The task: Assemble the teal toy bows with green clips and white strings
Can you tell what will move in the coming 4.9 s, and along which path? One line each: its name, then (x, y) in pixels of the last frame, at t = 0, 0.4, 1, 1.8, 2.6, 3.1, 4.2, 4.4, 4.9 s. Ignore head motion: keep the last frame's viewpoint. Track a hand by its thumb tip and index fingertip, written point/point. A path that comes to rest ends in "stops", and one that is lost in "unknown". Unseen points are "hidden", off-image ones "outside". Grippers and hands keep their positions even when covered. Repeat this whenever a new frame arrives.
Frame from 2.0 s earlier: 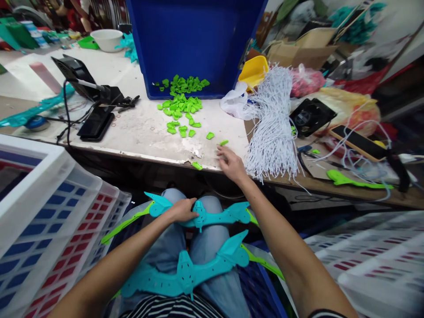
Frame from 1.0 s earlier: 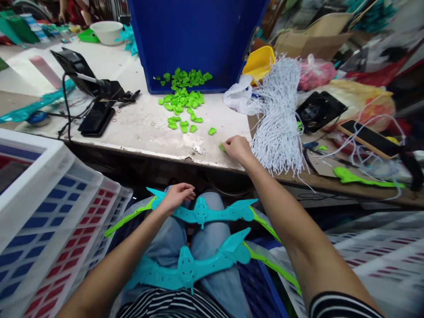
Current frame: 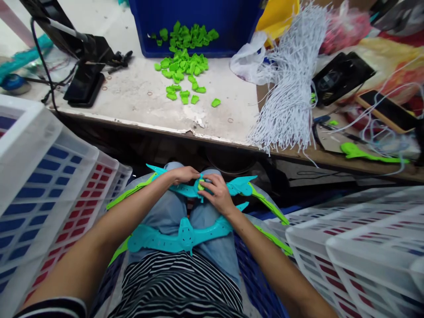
teal toy bow with green limbs: (201, 189) (200, 189) (202, 189) (202, 182) (202, 180) (201, 179) (197, 185) stops
teal toy bow with green limbs: (186, 237) (186, 237) (186, 237) (186, 237) (186, 237) (186, 237) (191, 230) (194, 220) (195, 220)
small green clip: (216, 102) (216, 102) (216, 102) (214, 128) (201, 187) (199, 187) hidden hidden hidden
small green clip: (195, 99) (195, 99) (195, 99) (195, 99) (195, 99) (195, 99) (203, 107) (212, 119) (207, 130)
left hand: (206, 177)/(200, 182) (207, 182)/(198, 183) (205, 179)/(201, 180) (205, 182)/(199, 180) (205, 183)/(199, 179) (204, 183)/(198, 179) (189, 225)/(189, 208) (193, 214)/(194, 201) (192, 230)/(197, 210)
right hand: (198, 191)/(197, 184) (197, 190)/(201, 177) (217, 104)/(218, 98) (212, 132)/(214, 131) (198, 189)/(204, 170) (196, 190)/(200, 167) (199, 110)/(196, 107) (211, 123)/(211, 122) (208, 135)/(207, 131)

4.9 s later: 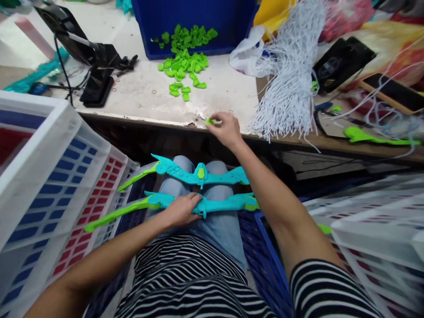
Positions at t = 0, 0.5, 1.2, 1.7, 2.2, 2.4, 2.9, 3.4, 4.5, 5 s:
teal toy bow with green limbs: (201, 206) (199, 201) (200, 203) (195, 206) (199, 206) (198, 206) (194, 207) (194, 207) stops
small green clip: (209, 122) (199, 203) (198, 213) hidden hidden hidden hidden hidden hidden hidden
small green clip: (185, 96) (185, 96) (185, 96) (187, 96) (216, 116) (214, 120) (193, 207) (193, 206) stops
left hand: (198, 216)/(203, 198) (205, 189)/(194, 198) (203, 211)/(205, 199) (195, 208)/(195, 189) (203, 201)/(204, 192) (204, 199)/(206, 194) (203, 190)/(194, 199) (200, 205)/(198, 202) (198, 184)/(197, 182) (216, 174)/(212, 173)
right hand: (210, 126)/(209, 123) (201, 210)/(195, 205) (200, 203)/(195, 192) (188, 99)/(185, 100) (217, 110)/(215, 108) (213, 122)/(212, 122) (197, 214)/(191, 210) (191, 212)/(194, 196) (275, 102)/(281, 100) (325, 118)/(316, 125)

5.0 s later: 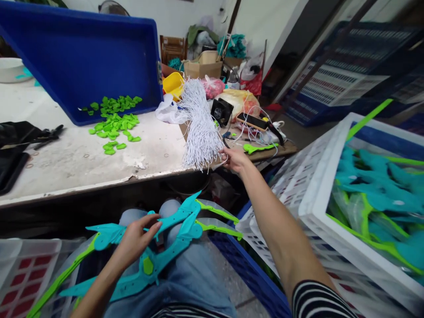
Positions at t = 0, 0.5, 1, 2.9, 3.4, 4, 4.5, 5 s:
teal toy bow with green limbs: (149, 269) (149, 270) (146, 272) (144, 272) (146, 273) (147, 293) stops
white string: (221, 157) (221, 193) (227, 194) hidden (194, 296) stops
white string: hidden hidden hidden hidden (210, 166) (217, 187) (214, 188) (213, 187)
left hand: (161, 222)/(162, 219) (231, 222)/(233, 232) (241, 258)/(241, 268) unknown
right hand: (222, 148)/(219, 153) (232, 208)/(227, 205) (248, 242)/(245, 244) (246, 254)/(251, 233) (209, 170)/(208, 165) (242, 227)/(241, 228) (239, 225)/(236, 226) (233, 230)/(233, 226)

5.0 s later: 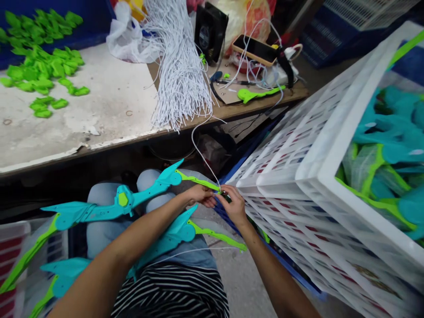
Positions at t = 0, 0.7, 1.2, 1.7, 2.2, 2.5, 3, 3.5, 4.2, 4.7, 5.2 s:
teal toy bow with green limbs: (123, 202) (116, 201) (128, 194) (114, 198) (114, 198) (115, 199) (73, 221) (65, 227) (51, 237) (46, 243) (79, 227)
white string: (197, 150) (54, 263) outside outside outside outside outside outside outside outside outside
left hand: (216, 195)/(214, 198) (6, 262)/(27, 248) outside outside outside outside outside outside outside outside outside
right hand: (218, 193)/(218, 189) (185, 183)/(184, 173) (99, 204)/(88, 198) (101, 201)/(96, 195) (99, 203)/(97, 195) (98, 204)/(95, 196) (55, 209)/(51, 203) outside outside outside outside

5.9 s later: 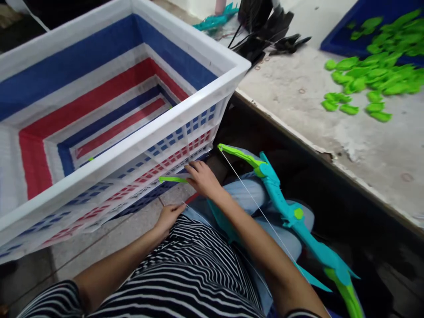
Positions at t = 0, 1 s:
teal toy bow with green limbs: (232, 234) (250, 255)
white string: (179, 206) (196, 216)
left hand: (187, 206)/(187, 212) (194, 170)/(195, 173)
right hand: (189, 178)/(184, 169) (207, 190)/(205, 176)

